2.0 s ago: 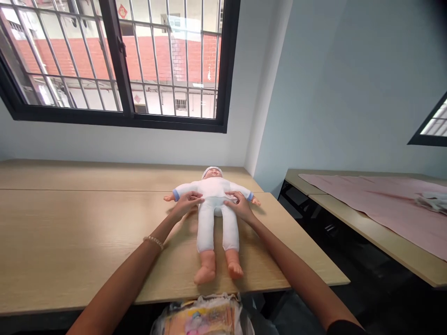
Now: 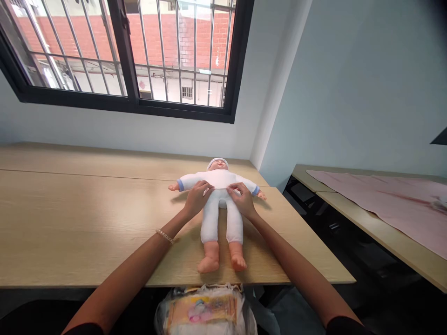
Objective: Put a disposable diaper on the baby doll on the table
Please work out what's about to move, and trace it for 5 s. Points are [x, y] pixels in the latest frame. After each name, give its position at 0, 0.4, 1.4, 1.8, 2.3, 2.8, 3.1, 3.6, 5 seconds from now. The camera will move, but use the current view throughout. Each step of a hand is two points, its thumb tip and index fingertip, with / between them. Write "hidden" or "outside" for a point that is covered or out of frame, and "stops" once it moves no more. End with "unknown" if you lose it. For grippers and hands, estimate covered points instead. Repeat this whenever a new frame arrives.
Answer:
left hand: [213, 188]/[215, 192] [210, 188]/[210, 192] [214, 189]/[215, 192] [214, 189]/[214, 194] [209, 191]/[211, 189] [208, 192]/[210, 192] [208, 191]/[209, 192] [209, 188]/[210, 189] [205, 186]/[205, 191]
right hand: [229, 189]/[228, 190] [228, 190]/[227, 192] [225, 190]/[223, 191] [225, 193]/[223, 194] [235, 194]/[232, 189] [236, 193]/[233, 192] [237, 194]/[233, 193] [237, 190]/[234, 188] [238, 187]/[235, 192]

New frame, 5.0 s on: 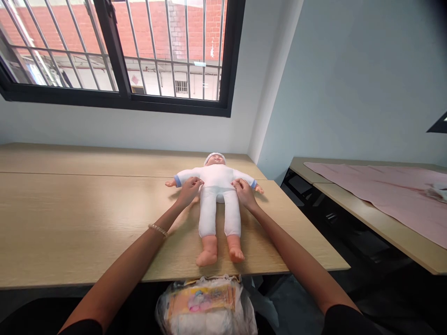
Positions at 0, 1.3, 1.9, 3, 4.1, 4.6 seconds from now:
baby doll in white outfit: [218, 185] [218, 185] [216, 186] hidden [214, 178] [211, 175]
white disposable diaper: [205, 305] [205, 305] [205, 305] [196, 306] [270, 221] [270, 227]
left hand: [201, 182]/[201, 187] [200, 181]/[200, 188] [213, 194]/[211, 177] unknown
right hand: [234, 182]/[232, 186] [234, 180]/[237, 190] [225, 189]/[232, 187] [212, 331]/[218, 312] [282, 194]/[261, 195] [248, 219]/[244, 213]

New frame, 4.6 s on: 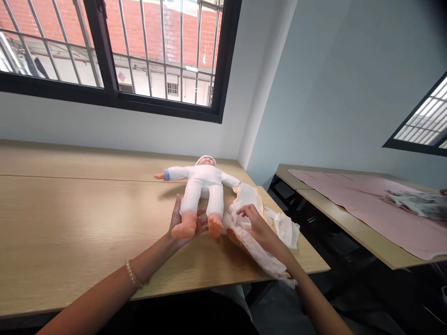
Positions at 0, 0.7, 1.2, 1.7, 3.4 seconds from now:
white disposable diaper: [261, 234] [256, 246] [255, 246] [254, 245] hidden
left hand: [183, 196]/[209, 204] [186, 197]/[208, 206] [186, 198]/[208, 209] [184, 195]/[207, 204] [196, 175]/[213, 177]
right hand: [240, 227]/[236, 221] [231, 234]/[231, 200] [228, 216]/[227, 210] [226, 211]/[223, 200] unknown

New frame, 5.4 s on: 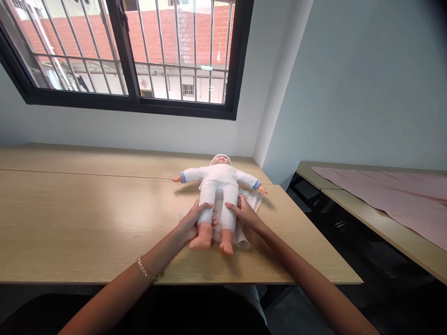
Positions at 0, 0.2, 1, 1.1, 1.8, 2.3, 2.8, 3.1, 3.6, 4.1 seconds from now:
white disposable diaper: [223, 216] [223, 216] [223, 216] [223, 216] [223, 216] [232, 211] [235, 207] [234, 208] [235, 212] [234, 209]
left hand: [198, 200]/[209, 198] [203, 204]/[211, 201] [207, 201]/[210, 199] [209, 202]/[211, 198] [213, 206]/[222, 192] [214, 207]/[221, 209] [216, 205]/[220, 208] [215, 204]/[219, 208] [218, 210]/[221, 214] [212, 203]/[219, 207]
right hand: [229, 200]/[232, 198] [235, 199]/[235, 197] [241, 194]/[237, 192] [242, 194]/[238, 193] [243, 199]/[235, 197] stops

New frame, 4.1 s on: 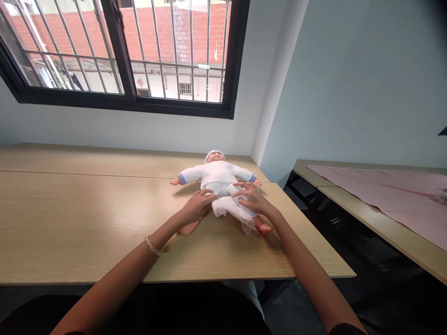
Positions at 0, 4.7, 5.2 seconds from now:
white disposable diaper: [230, 206] [220, 188] [219, 188]
right hand: [240, 200]/[232, 199] [232, 179]/[238, 185] [231, 179]/[239, 185]

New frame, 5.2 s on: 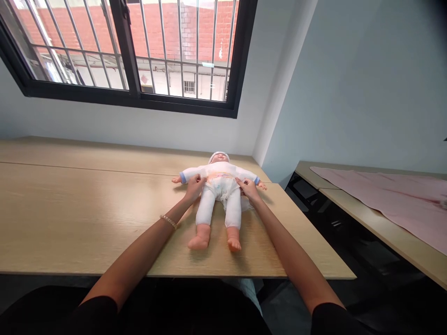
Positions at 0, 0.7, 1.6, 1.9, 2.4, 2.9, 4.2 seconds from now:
left hand: [206, 178]/[200, 182] [241, 188]/[244, 183] [234, 192]/[242, 191] [231, 192]/[239, 188] [229, 197]/[235, 198] [233, 196]/[237, 196] [225, 198]/[238, 200]
right hand: [234, 177]/[241, 184] [236, 181]/[238, 183] [241, 197]/[244, 195] [241, 203]/[241, 199] [242, 183]/[243, 179] [236, 191]/[239, 188] [245, 195]/[247, 187]

